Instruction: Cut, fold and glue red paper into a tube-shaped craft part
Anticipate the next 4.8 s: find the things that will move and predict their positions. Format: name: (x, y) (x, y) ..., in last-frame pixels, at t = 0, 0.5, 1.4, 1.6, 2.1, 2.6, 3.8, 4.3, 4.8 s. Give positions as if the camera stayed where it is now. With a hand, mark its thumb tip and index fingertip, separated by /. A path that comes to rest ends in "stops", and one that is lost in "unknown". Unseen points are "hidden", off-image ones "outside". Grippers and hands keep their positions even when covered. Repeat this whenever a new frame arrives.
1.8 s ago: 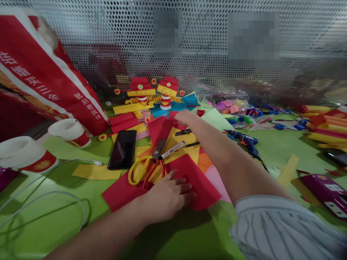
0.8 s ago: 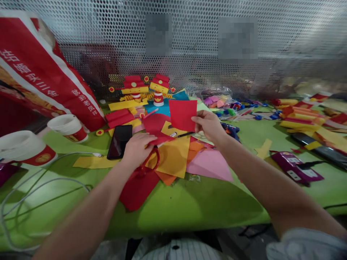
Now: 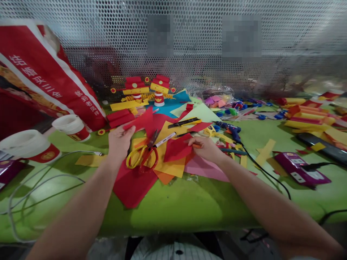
red paper square: (178, 148) (177, 152) (176, 149) (176, 149) (176, 143) (180, 156) (181, 152) (182, 159) (177, 148)
red paper sheet: (141, 122) (149, 134) stops
left hand: (134, 129)/(137, 125) (132, 144)/(141, 139) (141, 143)/(147, 142) (131, 143)/(138, 139) (167, 156)/(165, 142) (168, 162)/(173, 161) (168, 149)/(161, 159) (168, 149)/(164, 157) (166, 145)/(162, 149)
right hand: (192, 149)/(189, 148) (193, 151)/(186, 153) (190, 154)/(186, 157) (192, 150)/(186, 153) (191, 146)/(186, 146) (195, 153)/(185, 156) (190, 143)/(193, 147) (191, 140)/(194, 146) (187, 148)/(186, 149)

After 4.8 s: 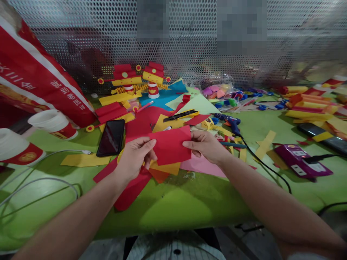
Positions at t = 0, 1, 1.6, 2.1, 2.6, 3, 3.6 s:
red paper square: (171, 145) (171, 138) (168, 132) (165, 144) (170, 139) (171, 145) (180, 79)
left hand: (158, 142)/(155, 147) (157, 147)/(154, 129) (156, 142)/(152, 127) (160, 148)/(160, 143) (158, 148)/(162, 141) (165, 152)/(167, 139) (149, 139)/(149, 133)
right hand: (181, 144)/(181, 145) (190, 140)/(186, 119) (181, 148)/(171, 145) (179, 151)/(173, 155) (179, 141)/(184, 147) (180, 141)/(183, 144) (184, 77)/(187, 83)

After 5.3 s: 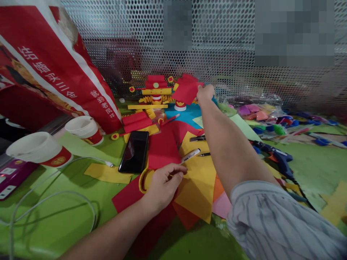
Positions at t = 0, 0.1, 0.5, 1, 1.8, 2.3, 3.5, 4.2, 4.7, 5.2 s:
red paper square: hidden hidden (184, 98) (206, 189) (209, 185) (205, 186) (209, 182) (206, 187) stops
left hand: (183, 175)/(187, 173) (183, 174)/(186, 172) (176, 163)/(176, 157) (189, 173)/(183, 166) (197, 181)/(192, 179) (194, 177)/(187, 168) (196, 183)/(197, 165) (191, 175)/(193, 174) stops

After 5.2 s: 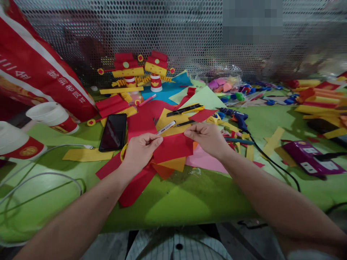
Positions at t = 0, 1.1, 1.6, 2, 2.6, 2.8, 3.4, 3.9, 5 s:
red paper square: (173, 147) (177, 161) (173, 151) (175, 153) (175, 151) (175, 145) (173, 147) (174, 162) (171, 146)
left hand: (162, 140)/(162, 140) (169, 149)/(173, 150) (163, 141)/(164, 142) (166, 144)/(168, 145) (166, 142)/(166, 144) (160, 137)/(161, 139) (157, 135)/(155, 143) (171, 150)/(172, 156) (154, 134)/(153, 139)
right hand: (183, 133)/(184, 137) (179, 146)/(180, 150) (190, 136)/(192, 139) (183, 138)/(179, 135) (179, 141)/(180, 146) (184, 132)/(184, 138) (186, 131)/(187, 135) (177, 150)/(175, 153) (192, 132)/(193, 135)

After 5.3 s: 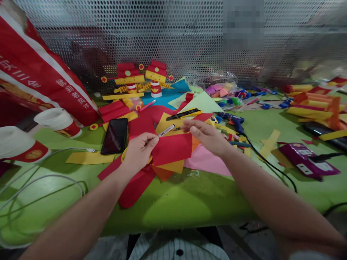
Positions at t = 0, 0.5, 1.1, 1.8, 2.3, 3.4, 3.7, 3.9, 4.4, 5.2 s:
red paper square: (172, 149) (175, 153) (173, 155) (174, 161) (176, 165) (173, 156) (173, 147) (175, 148) stops
left hand: (156, 139)/(157, 143) (161, 141)/(160, 149) (164, 145)/(164, 146) (165, 147)/(169, 149) (171, 152)/(174, 154) (161, 143)/(162, 147) (158, 139)/(158, 142) (161, 140)/(160, 140) (158, 137)/(156, 144) (160, 142)/(159, 147)
right hand: (187, 128)/(183, 129) (182, 140)/(182, 144) (179, 144)/(181, 149) (180, 147)/(178, 147) (176, 150)/(174, 152) (189, 139)/(190, 143) (188, 129)/(186, 129) (181, 135)/(183, 141) (183, 132)/(188, 139) (182, 134)/(190, 141)

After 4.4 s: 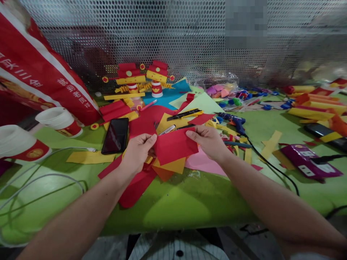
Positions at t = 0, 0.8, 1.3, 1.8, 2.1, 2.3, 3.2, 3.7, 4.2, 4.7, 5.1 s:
red paper square: (176, 146) (177, 148) (179, 146) (177, 129) (184, 132) (186, 133) (202, 120) (204, 119) (207, 116) (210, 114) (210, 113)
red and yellow scissors: (148, 159) (148, 159) (148, 159) (148, 159) (148, 159) (148, 159) (148, 150) (149, 143) (164, 141) (167, 144) (167, 144)
left hand: (159, 137)/(157, 144) (161, 142)/(160, 147) (165, 147)/(163, 149) (164, 138)/(158, 139) (171, 144)/(165, 145) (170, 146)/(167, 147) (145, 153)/(145, 140) (144, 151)/(146, 131) (163, 159)/(168, 151) (161, 163)/(177, 157) (163, 166)/(179, 154)
right hand: (184, 132)/(189, 140) (183, 134)/(191, 141) (185, 131)/(190, 138) (185, 136)/(179, 134) (181, 136)/(180, 128) (180, 138)/(180, 128) (196, 122)/(199, 118) (198, 120)/(201, 117) (202, 116)/(204, 115) (205, 113)/(207, 112) (206, 113)/(208, 112)

